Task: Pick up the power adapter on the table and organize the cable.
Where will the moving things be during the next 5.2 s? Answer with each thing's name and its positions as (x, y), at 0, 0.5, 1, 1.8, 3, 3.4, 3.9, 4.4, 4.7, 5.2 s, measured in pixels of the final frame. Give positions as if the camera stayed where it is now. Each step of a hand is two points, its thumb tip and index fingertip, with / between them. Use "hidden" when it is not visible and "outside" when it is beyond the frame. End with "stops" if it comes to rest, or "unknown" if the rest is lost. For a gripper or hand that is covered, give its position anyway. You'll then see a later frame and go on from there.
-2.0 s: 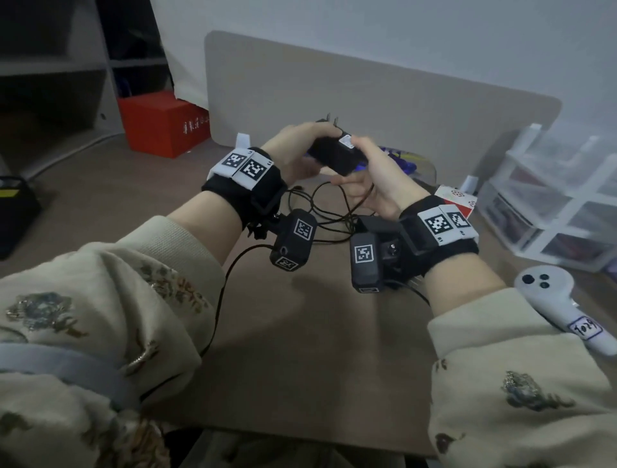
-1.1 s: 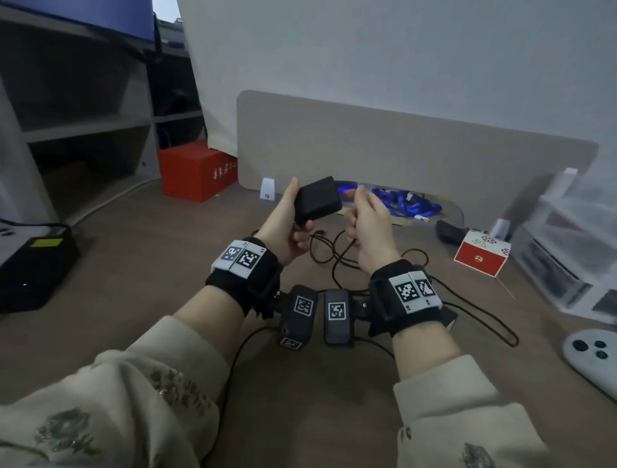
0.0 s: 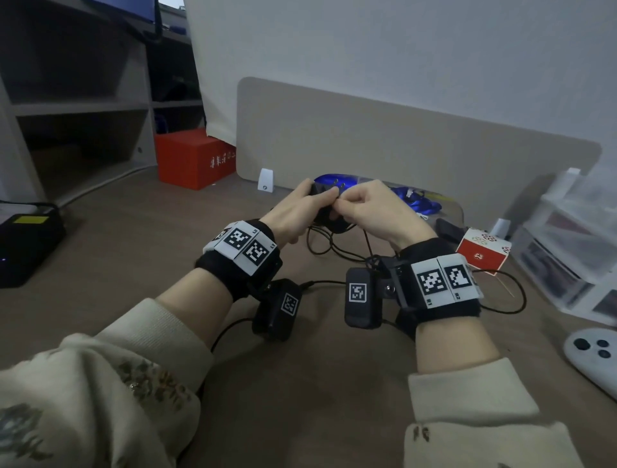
black power adapter with cable: (333, 209) (333, 216) (333, 208) (316, 162) (356, 201) (338, 165) (309, 180) (324, 220) (332, 217) (340, 198)
left hand: (337, 186)/(326, 201) (336, 166)/(321, 215) (332, 157)/(340, 203) (281, 129)/(307, 173) (340, 151)/(352, 192) (304, 125)/(329, 167) (299, 145)/(280, 184) (328, 182)/(304, 204) (339, 176)/(329, 202) (337, 147)/(342, 192)
right hand: (335, 201)/(333, 220) (331, 177)/(347, 196) (338, 167)/(330, 186) (315, 203)/(317, 227) (377, 164)/(365, 182) (341, 200)/(337, 216) (311, 210)/(316, 234) (323, 176)/(334, 199) (343, 169)/(349, 196) (345, 164)/(336, 186)

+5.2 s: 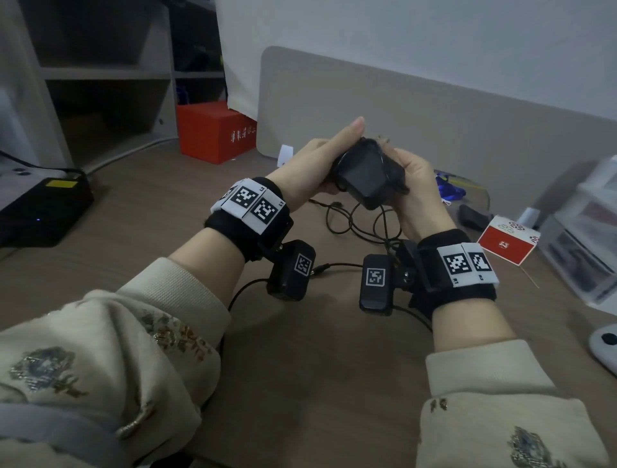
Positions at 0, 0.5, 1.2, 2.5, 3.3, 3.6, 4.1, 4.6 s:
black power adapter with cable: (367, 174) (342, 132) (355, 190) (367, 183) (342, 132) (339, 138) (348, 201) (363, 189)
left hand: (370, 118)/(368, 168) (322, 98)/(327, 148) (363, 150)/(330, 181) (372, 138)/(365, 173) (314, 97)/(330, 141) (318, 102)/(321, 151) (354, 164)/(323, 194) (369, 145)/(355, 182)
right hand: (376, 137)/(364, 161) (335, 178)/(341, 204) (351, 143)/(359, 166) (383, 144)/(372, 156) (341, 172)/(321, 167) (333, 186)/(322, 194) (336, 171)/(359, 189) (381, 150)/(384, 159)

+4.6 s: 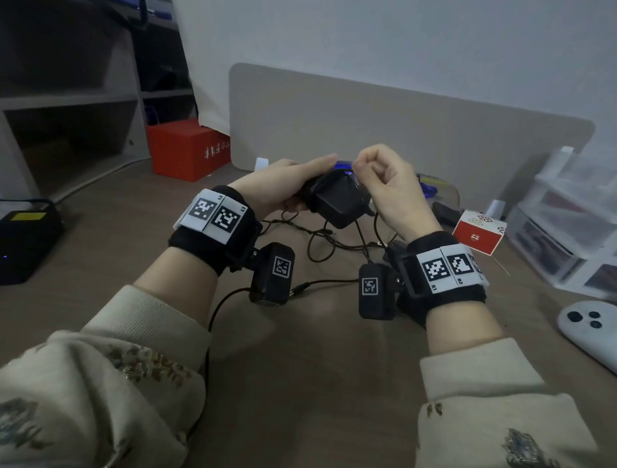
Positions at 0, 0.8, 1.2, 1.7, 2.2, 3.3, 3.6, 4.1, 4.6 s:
black power adapter with cable: (336, 198) (338, 190) (337, 193) (327, 134) (313, 139) (342, 212) (350, 206) (343, 147) (321, 137)
left hand: (338, 156)/(329, 191) (335, 148)/(333, 185) (341, 147)/(334, 186) (298, 98)/(315, 144) (296, 112)/(299, 143) (340, 172)/(331, 204) (340, 164)/(341, 195) (312, 123)/(337, 161) (295, 128)/(323, 156)
right hand: (350, 159)/(354, 168) (358, 151)/(352, 170) (356, 147)/(353, 170) (349, 162)/(330, 163) (322, 182)/(312, 191) (345, 165)/(351, 182) (356, 159)/(358, 176) (344, 167)/(338, 186) (330, 162)/(312, 163)

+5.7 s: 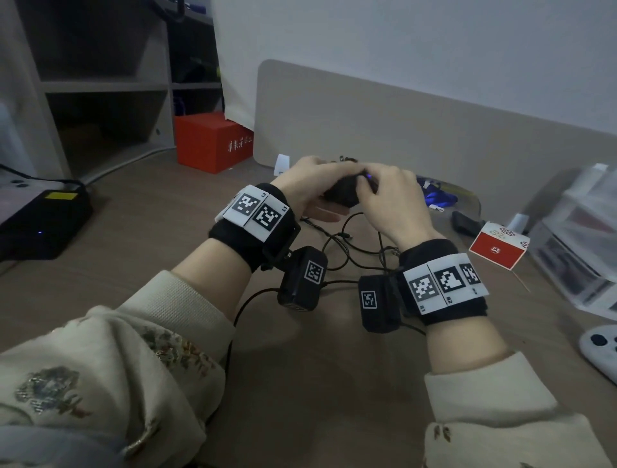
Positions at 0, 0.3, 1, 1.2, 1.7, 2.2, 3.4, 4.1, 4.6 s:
black power adapter with cable: (344, 187) (338, 174) (350, 180) (350, 182) (349, 181) (348, 184) (347, 188) (345, 194) (348, 200)
left hand: (361, 165)/(351, 177) (347, 162)/(342, 159) (355, 165)/(348, 170) (357, 173)/(351, 172) (357, 184)/(351, 163) (360, 170)/(349, 161) (360, 170)/(337, 174) (354, 181)/(332, 180) (359, 186)/(330, 186)
right hand: (362, 174)/(357, 181) (363, 172)/(353, 170) (383, 164)/(380, 172) (383, 168)/(382, 173) (381, 169)/(381, 168) (377, 173)/(378, 172) (359, 190)/(369, 167) (364, 203)/(362, 176) (359, 195)/(366, 205)

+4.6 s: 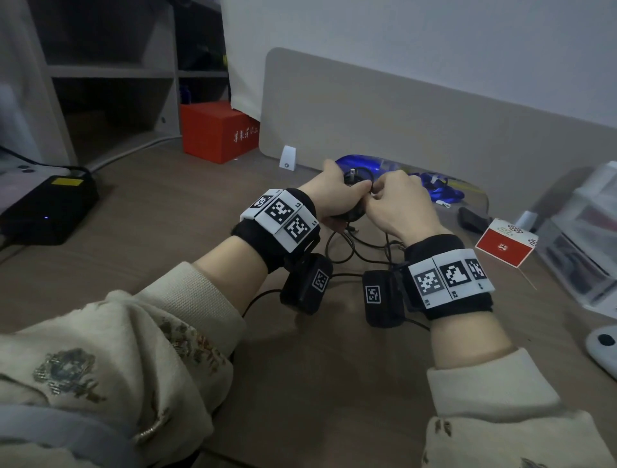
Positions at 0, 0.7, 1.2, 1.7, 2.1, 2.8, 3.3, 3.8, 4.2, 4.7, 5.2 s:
black power adapter with cable: (356, 193) (358, 197) (356, 195) (354, 193) (349, 187) (357, 191) (360, 184) (362, 189) (359, 192) (358, 193) (351, 175)
left hand: (368, 179)/(338, 178) (367, 180)/(354, 190) (367, 177)/(344, 184) (364, 172)/(341, 178) (360, 166)/(351, 177) (378, 155)/(351, 181) (371, 150)/(361, 179) (375, 156)/(363, 185) (373, 160)/(360, 189) (371, 161)/(356, 191) (354, 141)/(342, 159)
right hand: (367, 188)/(373, 198) (365, 185)/(381, 205) (373, 184)/(381, 205) (371, 179)/(381, 202) (365, 172)/(382, 197) (374, 165)/(375, 190) (371, 153)/(385, 193) (377, 160)/(385, 173) (374, 164)/(384, 182) (373, 167)/(373, 193) (360, 159)/(378, 194)

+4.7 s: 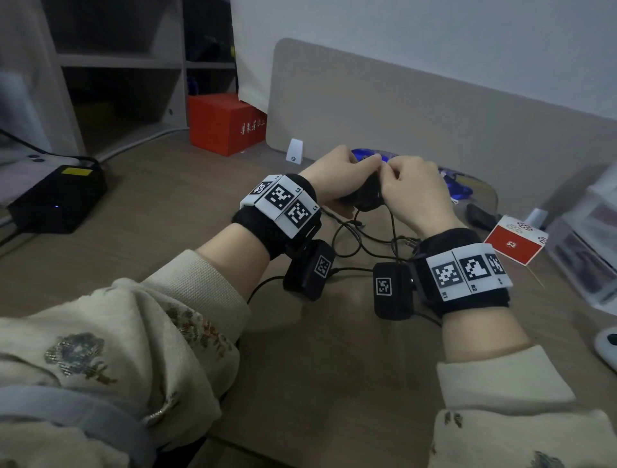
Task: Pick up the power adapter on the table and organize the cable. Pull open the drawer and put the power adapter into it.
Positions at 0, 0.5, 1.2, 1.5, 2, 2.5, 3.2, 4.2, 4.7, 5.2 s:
black power adapter with cable: (366, 187) (360, 168) (358, 136) (364, 137) (358, 135) (356, 137) (264, 90) hidden outside outside
left hand: (380, 155)/(365, 185) (363, 134)/(351, 153) (364, 117)/(355, 133) (363, 115)/(355, 134) (362, 119)/(355, 141) (359, 102)/(355, 139) (265, 54)/(267, 90) unknown
right hand: (382, 160)/(382, 187) (369, 152)/(386, 188) (348, 182)/(347, 200) (361, 145)/(360, 179) (356, 157)/(357, 187) (394, 129)/(371, 165) (284, 67)/(266, 91) unknown

